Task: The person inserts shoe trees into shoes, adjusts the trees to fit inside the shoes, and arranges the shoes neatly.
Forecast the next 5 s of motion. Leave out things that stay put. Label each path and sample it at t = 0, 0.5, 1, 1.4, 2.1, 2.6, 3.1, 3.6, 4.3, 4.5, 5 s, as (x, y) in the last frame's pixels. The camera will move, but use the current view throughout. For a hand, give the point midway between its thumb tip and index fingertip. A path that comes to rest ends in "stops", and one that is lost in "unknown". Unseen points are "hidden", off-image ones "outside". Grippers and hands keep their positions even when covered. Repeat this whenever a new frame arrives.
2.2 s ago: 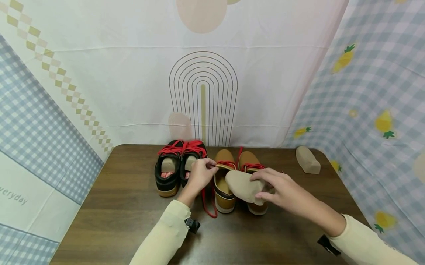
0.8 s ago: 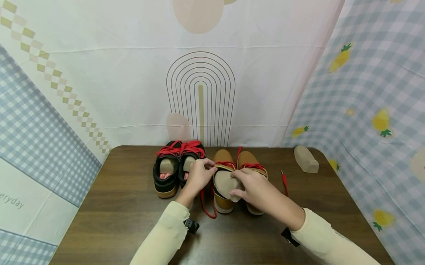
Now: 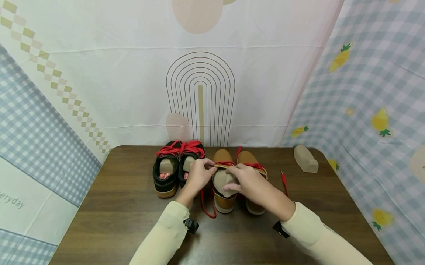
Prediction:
right hand: (227, 181) (225, 179) (224, 178) (223, 178) (223, 175) (222, 175) (222, 175) (221, 178) (224, 174) stops

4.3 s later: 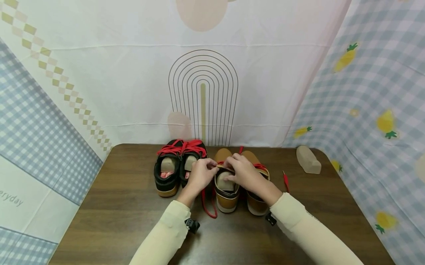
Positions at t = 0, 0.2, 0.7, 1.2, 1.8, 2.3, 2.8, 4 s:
right hand: (226, 174) (226, 174) (226, 171) (226, 171) (227, 171) (226, 170) (224, 170) (236, 166)

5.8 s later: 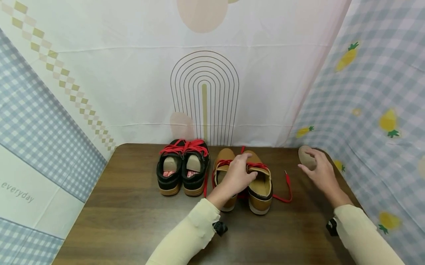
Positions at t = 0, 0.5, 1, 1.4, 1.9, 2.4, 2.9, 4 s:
right hand: (304, 158) (315, 158) (318, 159) (316, 161) (316, 162) (315, 162) (314, 161) (312, 161)

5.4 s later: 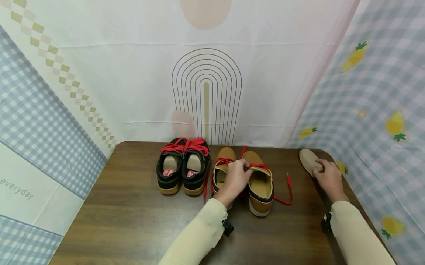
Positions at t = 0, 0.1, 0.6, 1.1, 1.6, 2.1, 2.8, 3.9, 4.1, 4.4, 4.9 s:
beige shoe tree: (311, 163) (311, 163) (309, 165) (306, 165) (304, 166) (302, 170) (297, 175) (287, 182) (285, 183) (282, 186) (276, 191)
right hand: (316, 164) (316, 165) (315, 166) (313, 167) (311, 168) (308, 172) (304, 179) (295, 184) (293, 186) (291, 190) (284, 194)

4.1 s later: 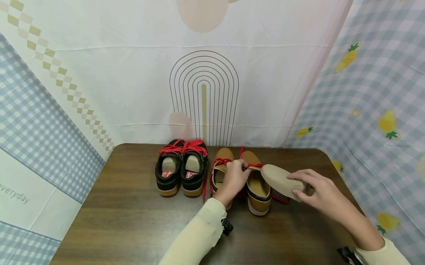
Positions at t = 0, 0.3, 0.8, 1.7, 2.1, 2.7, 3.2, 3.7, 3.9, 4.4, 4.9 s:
beige shoe tree: (283, 182) (280, 185) (274, 190) (263, 186) (259, 184) stops
right hand: (290, 184) (288, 188) (282, 192) (268, 187) (264, 182) (259, 182) (258, 183) (255, 181) (255, 180) stops

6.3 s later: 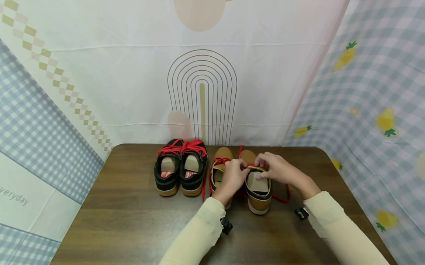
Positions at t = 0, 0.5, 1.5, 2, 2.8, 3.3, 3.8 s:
left hand: (251, 168) (251, 168) (251, 169) (250, 168) (251, 169) (249, 169) (241, 162)

